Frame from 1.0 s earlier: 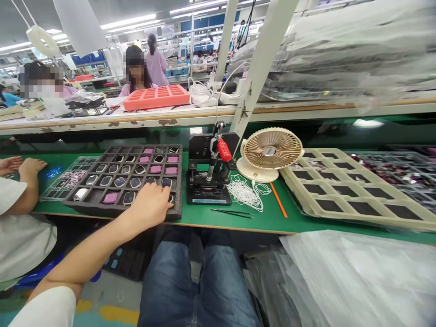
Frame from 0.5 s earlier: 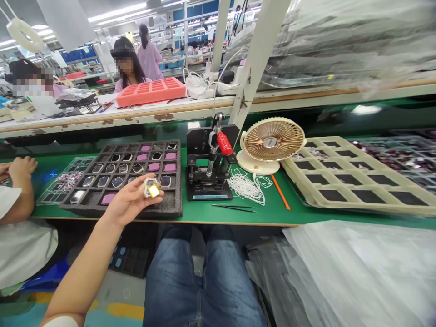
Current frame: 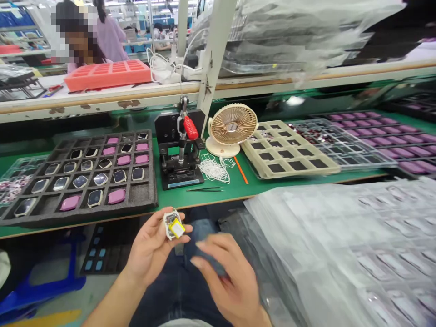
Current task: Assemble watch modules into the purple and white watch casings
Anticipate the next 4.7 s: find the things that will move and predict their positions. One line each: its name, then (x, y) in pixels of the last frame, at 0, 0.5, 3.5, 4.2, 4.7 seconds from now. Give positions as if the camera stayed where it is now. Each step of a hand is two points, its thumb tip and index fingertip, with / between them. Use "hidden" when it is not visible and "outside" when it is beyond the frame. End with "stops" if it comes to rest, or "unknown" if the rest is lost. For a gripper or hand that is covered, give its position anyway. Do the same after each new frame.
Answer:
white watch casing with module: (174, 225) (173, 225) (194, 256) (183, 236) (176, 233)
black tweezers: (205, 190) (205, 190) (205, 190) (213, 190) (225, 265)
left hand: (167, 226)/(170, 211) (170, 226)/(171, 214) (199, 253)/(197, 249) (186, 233)/(188, 228) (181, 230)/(186, 221)
right hand: (200, 263)/(199, 249) (180, 233)/(177, 225) (272, 172)/(274, 174) (223, 197)/(221, 197) (190, 241)/(188, 235)

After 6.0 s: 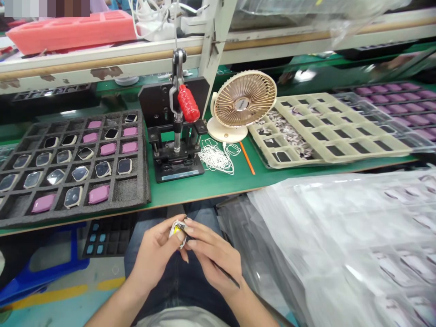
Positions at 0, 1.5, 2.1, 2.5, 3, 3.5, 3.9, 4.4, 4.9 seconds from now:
white watch casing with module: (178, 233) (198, 240) (220, 280) (234, 317) (199, 269) (195, 263) (190, 246) (189, 246) (187, 238)
white watch back cover: hidden hidden hidden outside (213, 260) (213, 255) (198, 247) (193, 246) (188, 239)
black tweezers: (221, 271) outside outside outside (243, 283) (246, 284) (226, 279) (219, 284) (201, 280)
left hand: (186, 231)/(187, 216) (205, 243)/(201, 227) (224, 278)/(222, 261) (241, 314)/(245, 304) (198, 264)/(209, 261) (191, 257)/(207, 253) (189, 255)/(187, 232) (189, 256)/(186, 234) (187, 246)/(184, 229)
right hand: (197, 249)/(190, 247) outside outside outside (218, 275)/(221, 253) (214, 265)/(220, 257) (198, 259)/(198, 251) (195, 259)/(192, 250) (196, 257)/(186, 246)

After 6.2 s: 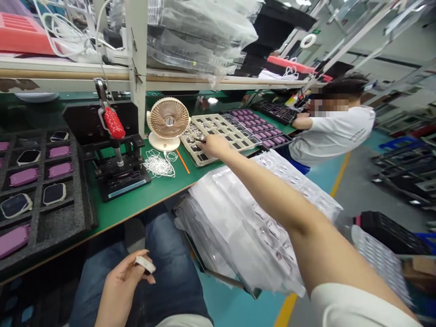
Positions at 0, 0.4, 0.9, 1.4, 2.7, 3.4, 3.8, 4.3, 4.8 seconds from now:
white watch casing with module: (145, 264) (135, 255) (139, 252) (139, 258) (133, 232) (129, 207) (124, 211) (125, 170) hidden
black tweezers: (201, 141) (198, 139) (166, 253) (164, 261) (174, 175) (133, 189) (151, 188) (170, 186) (180, 202)
purple watch casing: hidden hidden hidden hidden hidden (114, 173) (120, 172) (161, 176) (166, 189)
left hand: (145, 260)/(146, 252) (135, 253)/(135, 243) (144, 252)/(144, 244) (138, 258)/(144, 248) (133, 232)/(134, 227) (129, 207)/(133, 199) (122, 218)/(127, 204) (123, 179)/(130, 166) (96, 180)/(121, 175)
right hand: (199, 144)/(205, 144) (197, 144)/(202, 144) (149, 256)/(150, 253) (150, 256)/(151, 253) (149, 169)/(147, 159) (125, 174)/(123, 173) (123, 174)/(120, 168) (169, 178)/(160, 171) (172, 193)/(163, 184)

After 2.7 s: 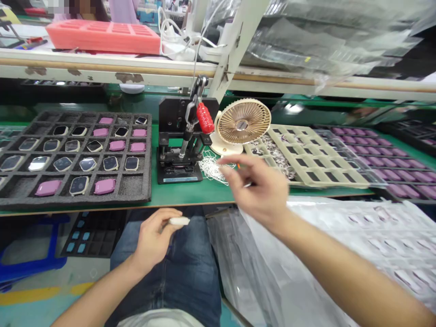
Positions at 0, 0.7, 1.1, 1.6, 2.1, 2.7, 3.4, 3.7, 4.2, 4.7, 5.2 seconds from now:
white watch casing with module: (179, 221) (181, 197) (177, 199) (182, 163) hidden hidden hidden hidden hidden hidden hidden
black tweezers: (247, 185) (191, 183) (207, 188) (227, 194) (238, 215) (267, 247) (257, 266) (294, 157) (283, 182) (267, 219) (240, 282)
purple watch casing: hidden (178, 163) (177, 162) (220, 180) (225, 195) (251, 222) (227, 229) (210, 236) (198, 246) (187, 255) (193, 250)
red-handled press lever: (205, 118) (205, 118) (205, 118) (205, 118) (205, 118) (221, 64) (204, 118) stops
left hand: (178, 220)/(181, 217) (180, 197)/(186, 192) (174, 204)/(181, 194) (179, 170)/(188, 160) (177, 165)/(197, 168) (240, 76)/(268, 51) (249, 243)/(238, 228) (218, 240)/(212, 231) unknown
right hand: (219, 170)/(218, 160) (188, 166)/(185, 165) (180, 166)/(177, 159) (228, 185)/(220, 175) (230, 203)/(223, 190) (254, 229)/(248, 211) (239, 249)/(231, 228) (295, 161)/(291, 160) (292, 137)/(300, 135) (290, 137)/(297, 135) (241, 247)/(220, 249)

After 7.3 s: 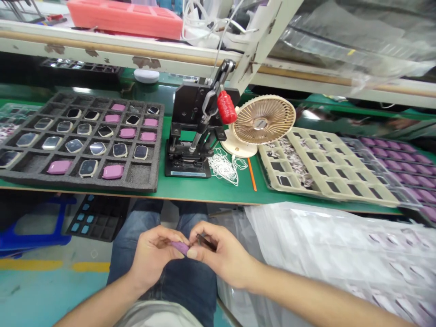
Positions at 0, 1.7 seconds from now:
black tweezers: (206, 242) (212, 225)
purple watch casing: (181, 247) (115, 171)
left hand: (188, 251)/(180, 241) (114, 170)/(113, 168)
right hand: (185, 250)/(192, 246) (195, 232)/(207, 240)

